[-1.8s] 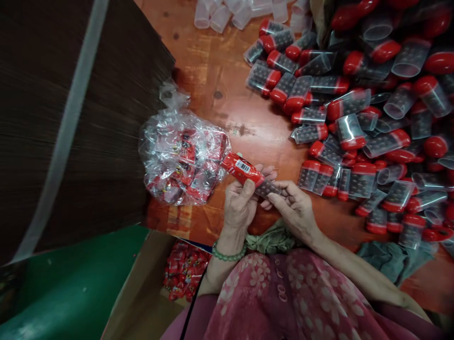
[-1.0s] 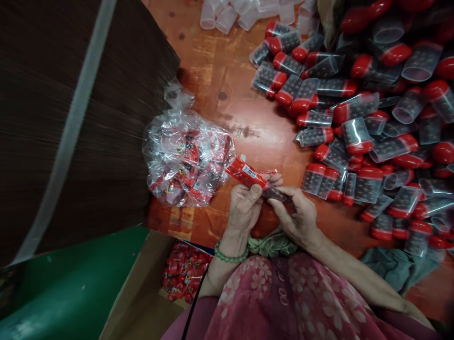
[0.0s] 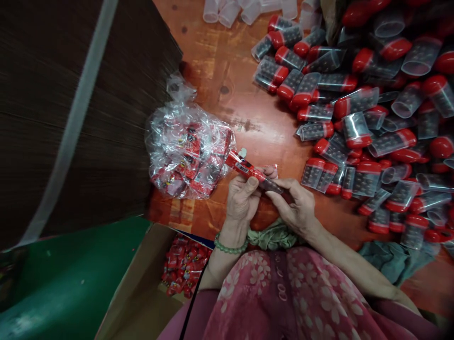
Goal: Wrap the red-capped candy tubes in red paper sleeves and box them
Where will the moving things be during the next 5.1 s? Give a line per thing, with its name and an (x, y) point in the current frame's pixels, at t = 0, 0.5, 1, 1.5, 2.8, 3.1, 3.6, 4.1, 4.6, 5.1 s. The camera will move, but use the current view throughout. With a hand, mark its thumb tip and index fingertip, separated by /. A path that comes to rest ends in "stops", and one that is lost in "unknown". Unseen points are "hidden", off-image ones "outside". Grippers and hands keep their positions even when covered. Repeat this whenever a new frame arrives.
red-capped candy tube: (268, 184) (278, 183) (273, 187) (271, 179) (254, 194) (253, 193) (248, 202) hidden hidden hidden
red paper sleeve: (245, 167) (253, 173) (251, 177) (260, 174) (250, 193) (251, 192) (247, 202) hidden hidden hidden
left hand: (259, 177)/(263, 173) (272, 182)/(277, 179) (271, 183)/(273, 180) (265, 181)/(275, 172) (255, 189)/(261, 182) (257, 190)/(262, 183) (251, 206)/(263, 196) unknown
right hand: (268, 193)/(270, 188) (274, 191)/(276, 185) (270, 195)/(270, 190) (275, 190)/(279, 180) (264, 200)/(265, 192) (267, 208)/(266, 193) (261, 221)/(257, 208) (269, 192)/(266, 180) (272, 192)/(263, 185) (302, 182)/(316, 162)

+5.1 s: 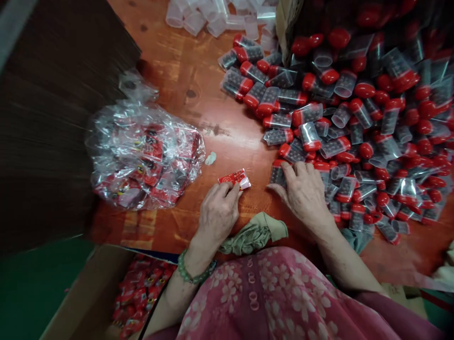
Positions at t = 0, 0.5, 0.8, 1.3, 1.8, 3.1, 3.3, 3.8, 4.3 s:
red-capped candy tube: (277, 175) (263, 163) (267, 172) (272, 180) (258, 190) (256, 226) (258, 224) (253, 224) (251, 219)
red paper sleeve: (234, 180) (237, 183) (237, 183) (237, 186) (235, 190) (241, 231) (245, 228) (243, 227) (236, 224)
left hand: (241, 193)/(242, 187) (241, 193)/(241, 192) (238, 192)/(241, 192) (239, 199)/(240, 195) (233, 201)/(235, 204) (236, 230)/(235, 233) (242, 230)/(240, 233) (249, 233)/(249, 222) (248, 228)/(246, 211)
right hand: (271, 184)/(282, 164) (264, 171)/(269, 161) (267, 178)/(262, 169) (275, 188)/(270, 179) (260, 196)/(254, 190) (268, 229)/(258, 225) (268, 226)/(259, 225) (259, 226)/(249, 224) (257, 224)/(247, 220)

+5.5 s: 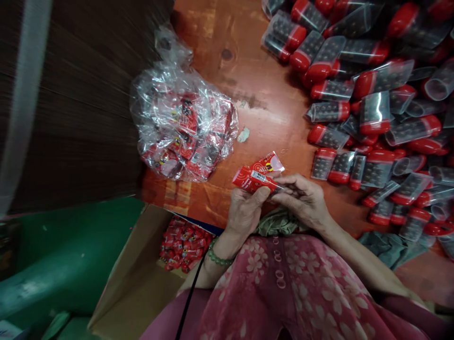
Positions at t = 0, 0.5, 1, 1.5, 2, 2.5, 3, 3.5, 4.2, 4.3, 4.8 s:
red-capped candy tube: (268, 183) (214, 210) hidden hidden hidden hidden hidden hidden hidden hidden hidden
red paper sleeve: (254, 180) (212, 209) hidden hidden hidden hidden hidden hidden hidden hidden hidden
red-capped candy tube: (323, 164) (323, 164) (323, 164) (323, 164) (319, 161) (313, 183) (300, 187) (299, 188) (307, 189) (301, 195) (311, 192)
red paper sleeve: (267, 182) (267, 182) (267, 182) (274, 175) (276, 179) (277, 191) (279, 202) (277, 200) (283, 206) (282, 210) (282, 201)
left hand: (270, 187)/(274, 177) (232, 209)/(228, 203) (223, 233)/(210, 204) (274, 188)/(281, 174) (271, 190)/(277, 177) (273, 194)/(282, 194) (281, 199)/(274, 216) (282, 201)/(277, 205) (281, 204)/(281, 217) (283, 208)/(284, 216) (282, 208)/(281, 206)
right hand: (274, 200)/(273, 187) (253, 225)/(254, 211) (284, 178)/(276, 170) (284, 177)/(274, 169) (309, 168)/(322, 148) (291, 193)/(293, 183) (281, 196)/(280, 191) (280, 201)/(278, 187) (286, 205)/(282, 191) (283, 207)/(280, 193) (292, 203)/(284, 191)

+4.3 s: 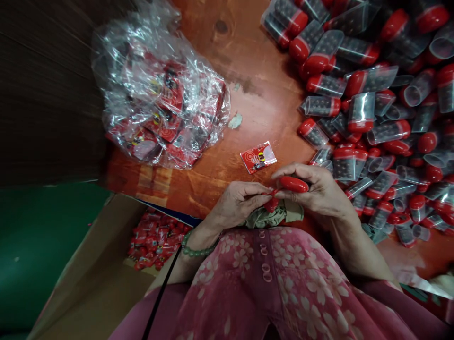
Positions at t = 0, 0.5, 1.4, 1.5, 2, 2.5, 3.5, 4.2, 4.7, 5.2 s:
red-capped candy tube: (293, 185) (302, 182) (288, 199) (287, 199) (287, 196) (292, 201) (298, 198) (307, 178) (312, 178) (319, 175)
red paper sleeve: (272, 200) (273, 191) (271, 198) (270, 198) (271, 198) (273, 202) (264, 178) (280, 156) (289, 156) (299, 147)
left hand: (273, 199)/(274, 207) (273, 199)/(271, 197) (270, 199)/(270, 199) (270, 199)/(270, 199) (272, 198)/(273, 200) (277, 207)/(275, 208) (293, 191)/(290, 183) (311, 171)/(304, 164) (313, 171)/(303, 161) (334, 168)/(310, 163)
right hand: (275, 196)/(272, 183) (284, 193)/(276, 180) (284, 210)/(273, 199) (283, 210)/(270, 198) (284, 205)/(267, 194) (284, 210)/(283, 205) (303, 203)/(284, 192) (297, 187)/(292, 178) (301, 184)/(295, 176) (306, 181)/(297, 175)

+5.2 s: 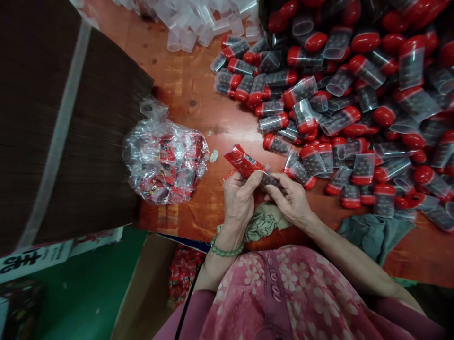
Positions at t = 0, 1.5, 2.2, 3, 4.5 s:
red-capped candy tube: (267, 178) (266, 175) (262, 174) (256, 174) (244, 178)
red paper sleeve: (244, 162) (247, 158) (244, 159) (240, 160) (240, 177)
left hand: (264, 171)/(262, 171) (260, 167)/(262, 164) (258, 168)/(266, 167) (253, 167)/(262, 167) (247, 185)/(266, 180)
right hand: (267, 187)/(263, 183) (266, 184)/(263, 181) (264, 181)/(261, 185) (258, 177)/(259, 186) (249, 187)/(266, 180)

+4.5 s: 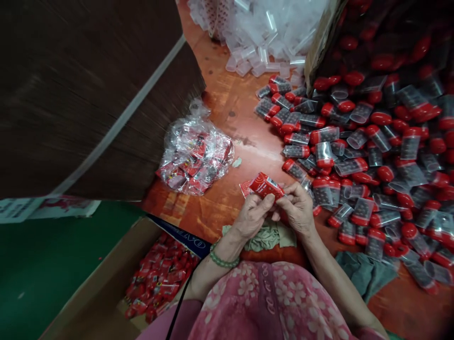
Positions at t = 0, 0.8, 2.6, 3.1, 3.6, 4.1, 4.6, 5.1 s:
red-capped candy tube: (270, 189) (247, 191) hidden hidden hidden hidden hidden hidden
red paper sleeve: (267, 187) (245, 190) hidden hidden hidden hidden hidden hidden
light green cloth: (267, 236) (267, 236) (267, 236) (264, 227) (252, 227) stops
red-capped candy tube: hidden hidden hidden (424, 269) (424, 269) (406, 253) (370, 241) (341, 219)
left hand: (278, 195)/(287, 196) (253, 194)/(253, 187) unknown
right hand: (274, 198)/(285, 197) (266, 203)/(273, 202) (296, 224)/(292, 216) (273, 232)/(271, 235) (445, 281)/outside (404, 256)/(407, 250) (374, 251)/(391, 228) (342, 225)/(354, 208)

